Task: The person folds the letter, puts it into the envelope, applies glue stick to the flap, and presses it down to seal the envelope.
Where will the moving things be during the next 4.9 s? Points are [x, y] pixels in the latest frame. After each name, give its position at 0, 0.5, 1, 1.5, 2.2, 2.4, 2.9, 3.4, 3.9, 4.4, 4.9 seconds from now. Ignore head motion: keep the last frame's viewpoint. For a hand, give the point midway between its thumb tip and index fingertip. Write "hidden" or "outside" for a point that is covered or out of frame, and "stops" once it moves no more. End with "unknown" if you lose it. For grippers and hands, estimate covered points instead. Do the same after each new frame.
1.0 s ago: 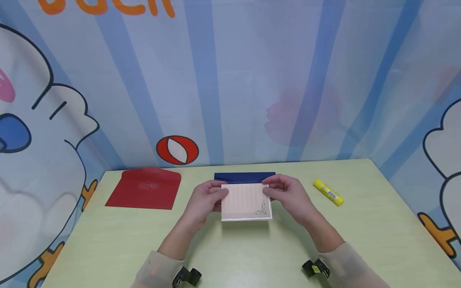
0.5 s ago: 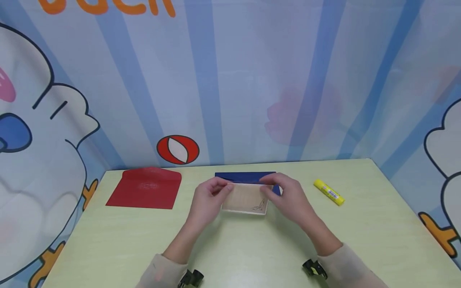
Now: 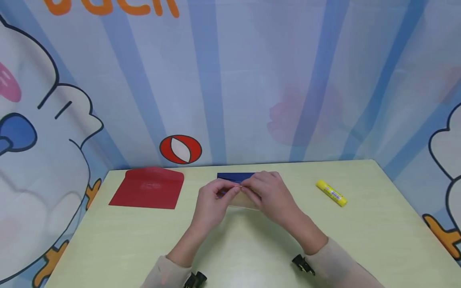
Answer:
folded beige letter paper: [243, 199] [243, 195] [245, 197] [245, 201] [258, 195] [252, 203] [244, 200] [245, 195] [248, 205] [247, 209] [239, 188]
left hand: [239, 185] [232, 180] [233, 181] [237, 183] [238, 189] [239, 187] [230, 181] [225, 180] [235, 192] [237, 195] [228, 182]
right hand: [240, 186] [255, 182] [254, 183] [239, 183] [249, 175] [242, 185] [247, 185] [260, 176] [250, 177] [240, 177] [248, 177]

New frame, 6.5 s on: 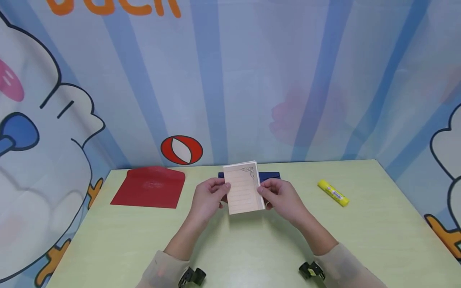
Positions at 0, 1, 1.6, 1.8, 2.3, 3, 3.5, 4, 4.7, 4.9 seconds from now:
folded beige letter paper: [243, 188] [250, 182] stops
red envelope: [150, 188] [150, 188] [150, 188] [151, 188] [157, 193] [180, 217] [183, 222] [183, 220] [181, 198] [185, 194]
left hand: [229, 180] [188, 177] [150, 186] [145, 191] [147, 197] [168, 207] [165, 211] [163, 206] [164, 181] [168, 178]
right hand: [256, 187] [262, 182] [264, 181] stops

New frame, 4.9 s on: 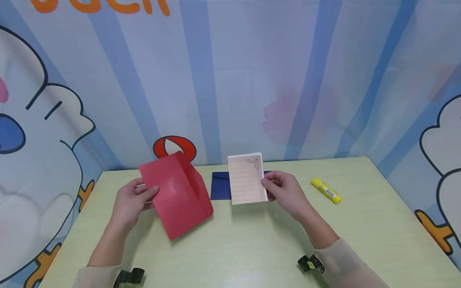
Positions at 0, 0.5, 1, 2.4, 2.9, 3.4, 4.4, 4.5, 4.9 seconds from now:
folded beige letter paper: [246, 179] [249, 174] [253, 171] [254, 179] [256, 174] [253, 169] hidden hidden hidden
red envelope: [176, 195] [206, 184] [221, 179] [234, 184] [237, 182] [242, 184] [250, 191] stops
left hand: [161, 179] [187, 168] [203, 163] [213, 166] [217, 168] [221, 170] [230, 175] stops

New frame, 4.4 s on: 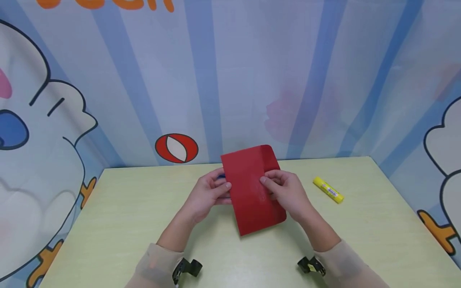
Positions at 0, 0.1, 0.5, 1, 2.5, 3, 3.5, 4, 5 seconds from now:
red envelope: [253, 190] [253, 190] [253, 190] [249, 189] [232, 170] [233, 178] [240, 191] [244, 207] [247, 220]
left hand: [232, 174] [232, 174] [232, 174] [226, 174] [207, 166] [201, 169] [205, 189] [209, 204] [212, 215]
right hand: [259, 177] [259, 177] [259, 176] [259, 174] [260, 177] [263, 178] [271, 182] [273, 196] [275, 210]

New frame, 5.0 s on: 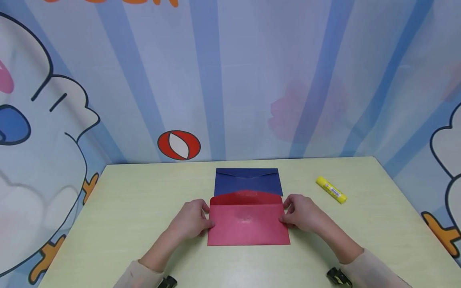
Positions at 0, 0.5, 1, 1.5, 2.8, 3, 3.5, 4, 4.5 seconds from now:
yellow glue stick: [331, 190] [331, 190] [331, 190] [331, 190] [312, 174] [303, 179] [267, 181] [245, 188] [241, 187]
yellow glue stick cap: [321, 181] [321, 181] [321, 181] [321, 181] [310, 170] [300, 167] [274, 167] [258, 179] [255, 180]
left hand: [214, 214] [213, 214] [210, 193] [209, 179] [216, 174] [218, 174] [232, 177] [246, 183] [242, 185]
right hand: [277, 210] [277, 211] [288, 195] [310, 177] [304, 173] [293, 168] [267, 167] [250, 179] [248, 179]

